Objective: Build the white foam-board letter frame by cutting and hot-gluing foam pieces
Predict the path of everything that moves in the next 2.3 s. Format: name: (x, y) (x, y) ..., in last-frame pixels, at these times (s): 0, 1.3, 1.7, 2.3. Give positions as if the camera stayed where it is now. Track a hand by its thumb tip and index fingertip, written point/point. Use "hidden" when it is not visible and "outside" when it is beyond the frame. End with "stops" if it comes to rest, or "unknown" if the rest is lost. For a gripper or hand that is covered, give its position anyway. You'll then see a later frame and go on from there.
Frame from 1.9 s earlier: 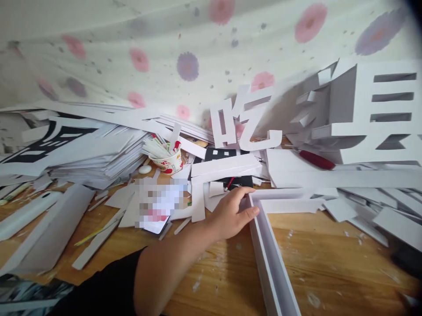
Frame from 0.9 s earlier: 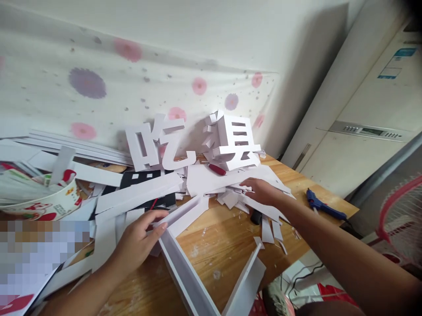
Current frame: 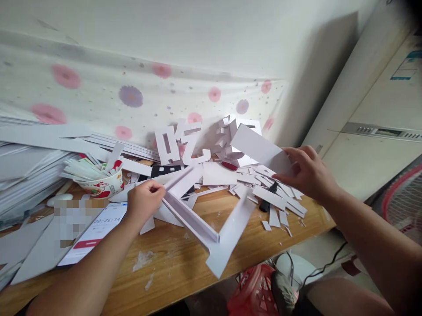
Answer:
white foam-board letter frame: (191, 218) (190, 212) (207, 242) (217, 239)
long white foam strip: (267, 154) hidden hidden (289, 205)
left hand: (161, 190)/(162, 191) (199, 219)/(204, 222) (218, 265)/(216, 273) (219, 261)/(222, 269)

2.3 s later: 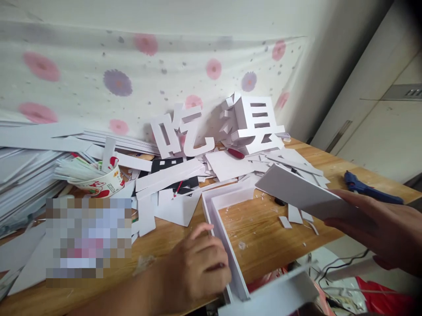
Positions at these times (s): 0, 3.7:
white foam-board letter frame: (224, 241) (192, 202)
long white foam strip: (313, 197) (228, 256)
left hand: (226, 276)/(231, 283) (178, 251)/(187, 239)
right hand: (332, 211)/(325, 193) (273, 219)/(269, 222)

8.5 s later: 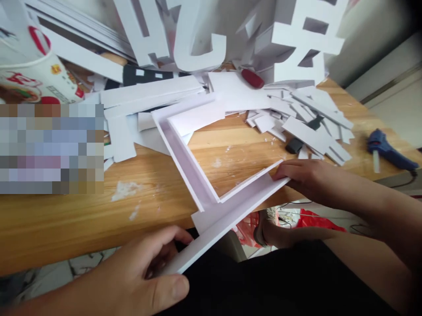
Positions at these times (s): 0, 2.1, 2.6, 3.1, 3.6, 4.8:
long white foam strip: (218, 233) hidden (208, 234) (181, 263) (175, 267) (200, 282)
black utility knife: (304, 135) (308, 130) (298, 138) (278, 155) (208, 211) hidden
notched white foam scrap: (307, 136) (301, 123) (315, 154) (333, 195) stops
right hand: (291, 177)/(280, 187) (310, 141)/(297, 138) unknown

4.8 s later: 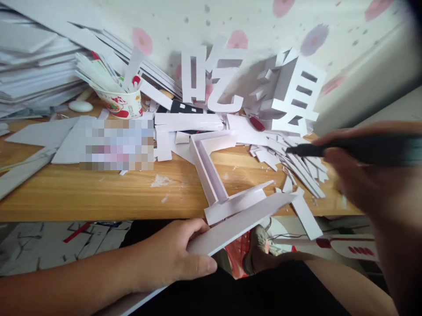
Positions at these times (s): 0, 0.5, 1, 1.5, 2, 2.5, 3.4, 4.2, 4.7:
long white foam strip: (214, 241) (218, 236) (203, 218) (157, 72) (192, 103) stops
short rectangular foam piece: hidden hidden (275, 221) (276, 180) (268, 170) (263, 124) (273, 142) (266, 136) (274, 148)
blue hot glue gun: (360, 195) (360, 195) (360, 195) (360, 195) (360, 195) (345, 183) outside outside (421, 175)
left hand: (217, 264)/(214, 245) (203, 269)/(212, 226) (237, 250)/(241, 190) (217, 122)/(236, 98) (274, 167)/(259, 168) (263, 141)/(255, 139) (271, 160)/(263, 160) (263, 154)/(260, 151) (272, 163)/(268, 163)

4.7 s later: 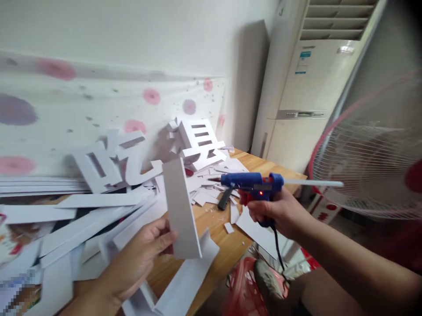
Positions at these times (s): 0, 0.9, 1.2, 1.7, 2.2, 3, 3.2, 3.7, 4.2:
short rectangular foam piece: (181, 209) (188, 234) (188, 234) (189, 235) (188, 234) (187, 235) (188, 234) (187, 232) (184, 231)
blue hot glue gun: (254, 185) (243, 189) (248, 187) (246, 190) (250, 186) (249, 187) (249, 189) (247, 194) (244, 200)
left hand: (181, 229)/(187, 224) (183, 254)/(191, 247) (182, 255)/(190, 250) (180, 255)/(188, 253) (179, 255)/(183, 256) (180, 255)/(183, 256) (181, 255)/(186, 254) (179, 253)/(189, 248) (178, 252)/(188, 244)
right hand: (247, 206)/(243, 197) (226, 203)/(234, 205) (229, 198)/(232, 196) (231, 202)/(233, 202) (233, 199)/(235, 199) (234, 199)/(235, 203) (233, 202)/(236, 205) (232, 208)/(238, 212) (229, 215)/(233, 217)

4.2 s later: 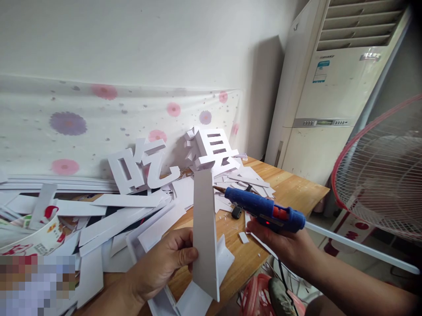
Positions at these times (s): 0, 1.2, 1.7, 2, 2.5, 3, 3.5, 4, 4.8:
short rectangular foam piece: (205, 233) (204, 226) (200, 222) (199, 220) (201, 224) (198, 220) (193, 215) (192, 212) (188, 208)
blue hot glue gun: (265, 209) (262, 213) (261, 221) (259, 223) (260, 218) (260, 225) (259, 234) (255, 237) (258, 241)
left hand: (201, 252)/(208, 247) (199, 247)/(204, 243) (198, 242)/(203, 239) (197, 243)/(203, 239) (199, 243)/(205, 240) (196, 241)/(201, 236) (193, 235)/(200, 230) (191, 231)/(198, 226) (189, 228)/(195, 222)
right hand: (250, 222)/(253, 225) (246, 226)/(246, 224) (246, 232)/(249, 233) (245, 234)/(249, 238) (245, 230)/(246, 231) (245, 235)/(250, 237) (245, 241)/(254, 248) (243, 247)/(242, 246) (244, 248)/(253, 254)

